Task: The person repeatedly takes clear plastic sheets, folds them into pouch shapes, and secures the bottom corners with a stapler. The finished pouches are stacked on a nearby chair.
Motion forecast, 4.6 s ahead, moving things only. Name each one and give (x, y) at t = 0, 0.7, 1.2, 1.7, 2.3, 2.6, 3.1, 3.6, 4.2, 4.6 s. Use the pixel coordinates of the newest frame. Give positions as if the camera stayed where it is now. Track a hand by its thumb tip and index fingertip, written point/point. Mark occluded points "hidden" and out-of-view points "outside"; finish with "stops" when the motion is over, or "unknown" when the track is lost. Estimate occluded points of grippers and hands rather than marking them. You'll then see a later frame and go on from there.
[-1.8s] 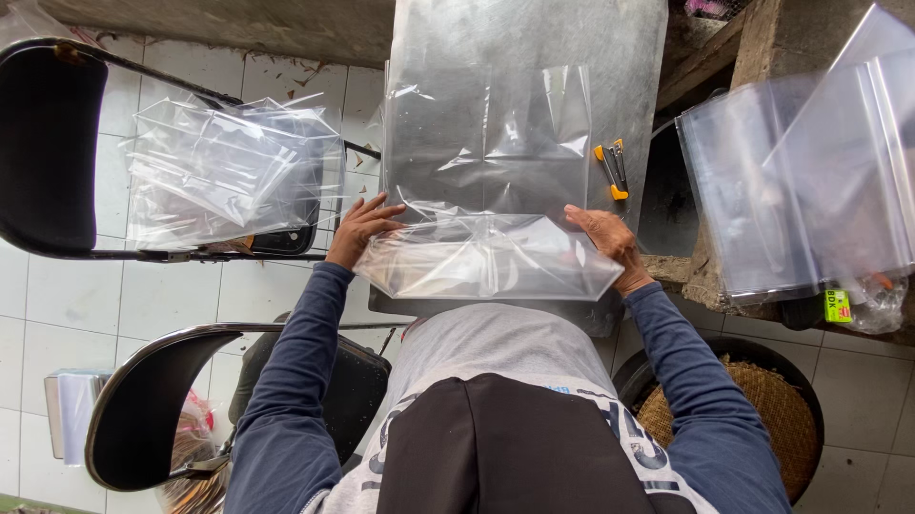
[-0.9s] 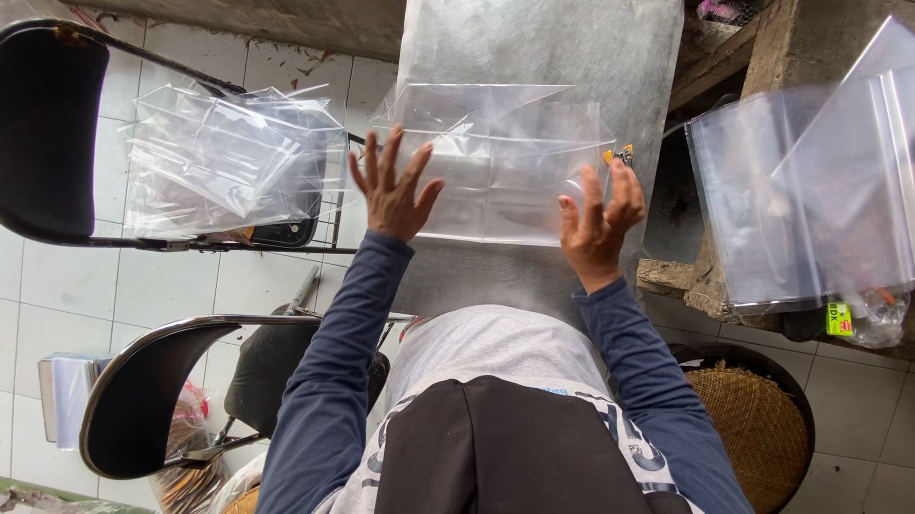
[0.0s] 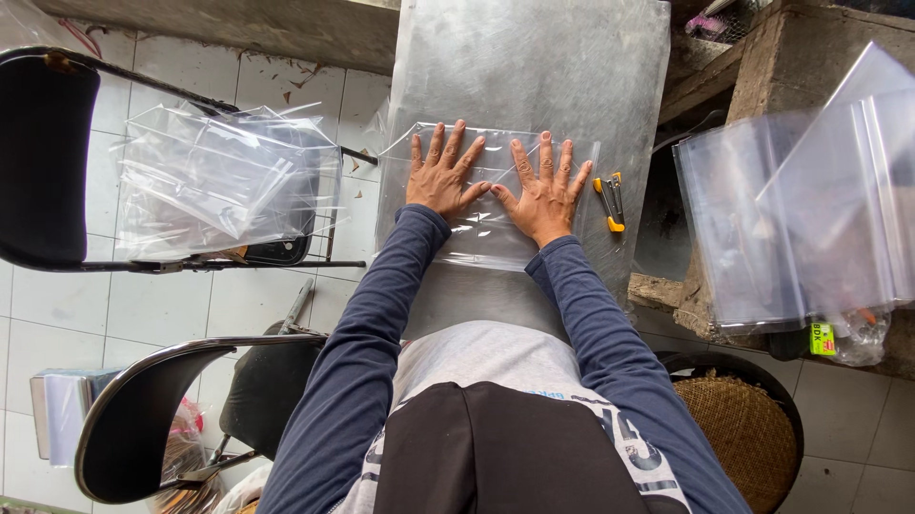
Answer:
folded clear plastic pouch: (486, 196) (468, 209) (389, 221) (210, 168) (217, 160) (233, 162) (254, 183) stops
clear plastic sheet: (751, 218) (751, 218) (751, 218) (751, 218) (751, 218) (751, 218) (751, 218) (751, 218) (738, 204) (741, 206)
left hand: (493, 185)/(481, 137) (423, 285)/(412, 277) (398, 269)/(383, 250) (227, 201)/(204, 200) (223, 220)/(233, 225) (243, 231)/(241, 241) (291, 248)/(272, 252) (313, 253)/(295, 251) (321, 250)/(309, 245) (320, 246)/(308, 244)
right hand: (492, 188)/(515, 143) (537, 254)/(566, 223) (476, 271)/(489, 242) (501, 252)/(517, 231) (500, 246)/(517, 226) (510, 251)/(517, 235) (730, 285)/(797, 280) (681, 292)/(741, 253) (704, 272)/(715, 271) (731, 274)/(741, 288)

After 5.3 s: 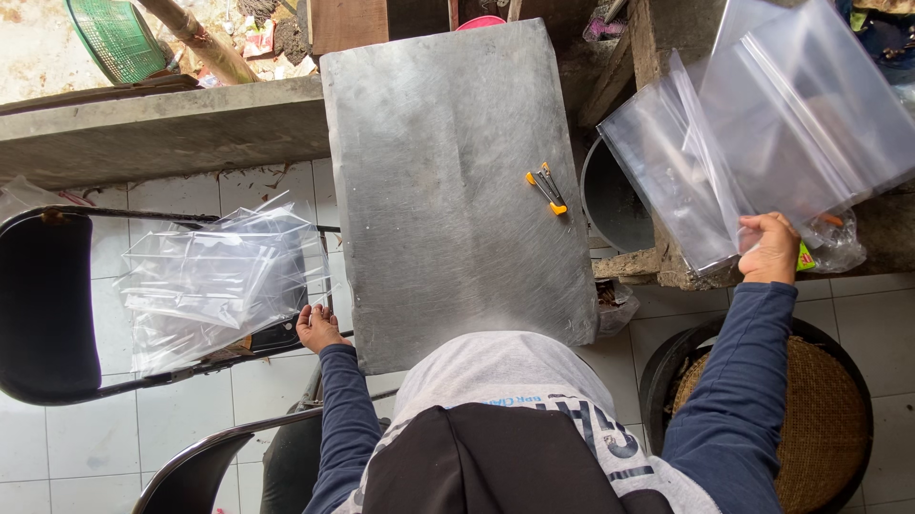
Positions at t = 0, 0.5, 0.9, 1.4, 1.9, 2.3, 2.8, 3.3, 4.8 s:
clear plastic sheet: (708, 150) (714, 146) (728, 142) (790, 139) (736, 152) (702, 160) (703, 162) (797, 143) (450, 221)
left hand: (313, 306)/(306, 304) (311, 307)/(304, 304) (312, 305)/(305, 303) (311, 301)/(306, 298) (313, 303)/(307, 301) (312, 302)/(307, 299) (306, 305)/(302, 303) (302, 296)/(296, 292) (353, 218)/(354, 220)
right hand: (747, 213)/(759, 217) (779, 207)/(782, 203) (781, 192)/(801, 192) (892, 155)/(910, 162) unknown

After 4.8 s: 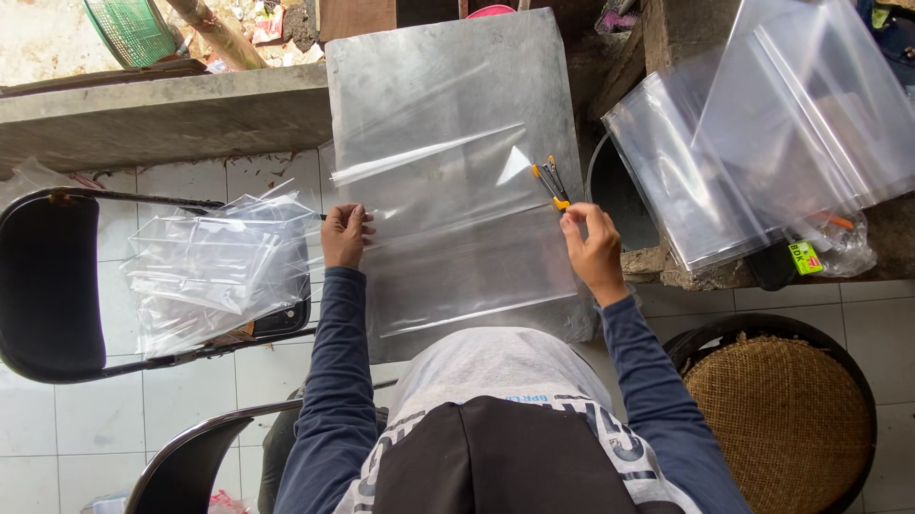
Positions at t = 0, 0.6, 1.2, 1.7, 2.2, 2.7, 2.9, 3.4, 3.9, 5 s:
clear plastic sheet: (455, 214) (380, 130) (418, 148) (428, 183) (444, 185) (415, 231) (405, 230) (458, 84) (419, 125) (527, 173)
left hand: (359, 208)/(360, 211) (451, 282)/(447, 274) (359, 248)/(364, 237) (393, 240)/(388, 253) (385, 239)/(391, 237) (290, 304)/(293, 306) (292, 304)/(293, 307) (309, 205)/(273, 195) (394, 208)/(400, 209) (566, 262)/(570, 219)
right hand: (564, 219)/(571, 211) (427, 229)/(401, 150) (446, 236)/(442, 235) (432, 300)/(414, 240) (465, 216)/(470, 189) (496, 157)/(517, 124) (492, 154)/(505, 135) (534, 80)/(535, 77) (436, 256)/(444, 235) (533, 199)/(503, 194)

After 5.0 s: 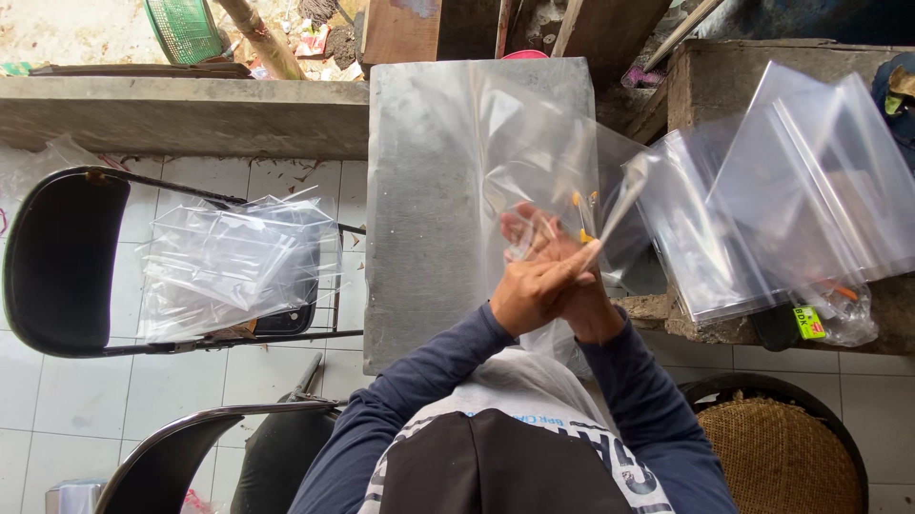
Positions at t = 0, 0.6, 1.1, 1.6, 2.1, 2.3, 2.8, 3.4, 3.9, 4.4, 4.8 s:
clear plastic sheet: (558, 193) (644, 248) (649, 224) (596, 177) (497, 166) (510, 159) (494, 205) (496, 211) (495, 202) (488, 209) (484, 203)
left hand: (586, 282)/(595, 240) (618, 441)/(649, 457) (587, 379)/(597, 378) (515, 295)/(547, 301) (433, 180)/(391, 148) (441, 201)/(387, 174) (458, 249)/(421, 226) (446, 224)/(446, 210) (481, 203)/(459, 167) (413, 147)/(404, 128) (399, 140)/(391, 142)
right hand: (559, 219)/(529, 211) outside unknown

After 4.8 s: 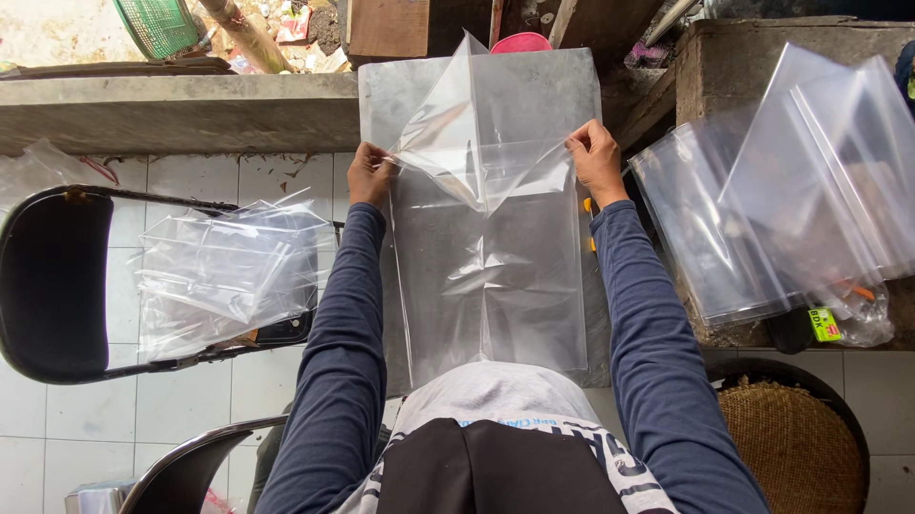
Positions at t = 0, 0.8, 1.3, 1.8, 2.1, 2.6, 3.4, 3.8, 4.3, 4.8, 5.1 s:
clear plastic sheet: (486, 221) (483, 182) (493, 211) (495, 217) (486, 221) (489, 227) (453, 174) (459, 194) (472, 182) stops
left hand: (394, 155)/(386, 158) (307, 113)/(307, 102) (280, 124)/(286, 110) (266, 156)/(260, 126) (280, 165)/(264, 128) (301, 169)/(289, 159) (437, 292)/(429, 288) (516, 329)/(526, 325) (428, 252)/(410, 235) (422, 251)/(416, 253) (416, 251)/(413, 253)
right hand: (569, 138)/(576, 140) (648, 94)/(653, 95) (693, 100)/(681, 105) (693, 94)/(675, 99) (684, 98)/(665, 100) (685, 108)/(679, 115) (511, 265)/(507, 254) (513, 232)/(522, 208) (552, 174)/(564, 139) (528, 204)/(544, 202) (532, 198)/(547, 204)

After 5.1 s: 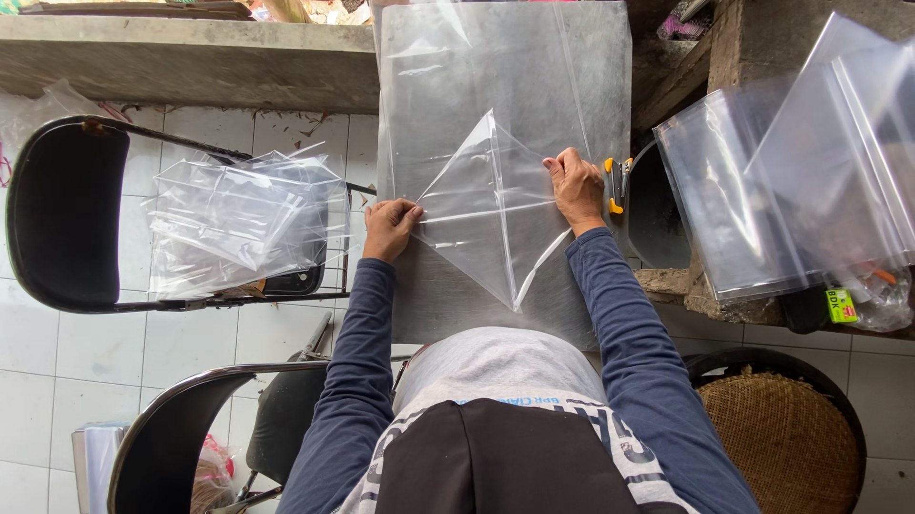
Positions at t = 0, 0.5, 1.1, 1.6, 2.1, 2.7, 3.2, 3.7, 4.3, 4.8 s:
left hand: (422, 208)/(419, 211) (431, 191)/(424, 200) (426, 192)/(412, 186) (472, 224)/(463, 195) (507, 288)/(499, 242) (512, 306)/(503, 247) (512, 307)/(506, 250) (474, 124)/(460, 115) (485, 107)/(481, 122) (493, 115)/(481, 128)
right hand: (546, 160)/(560, 168) (539, 170)/(557, 185) (535, 185)/(556, 199) (529, 186)/(547, 161) (476, 215)/(472, 181) (462, 180)/(457, 147) (475, 146)/(479, 110) (499, 143)/(499, 132) (518, 162)/(518, 173) (562, 212)/(568, 212)

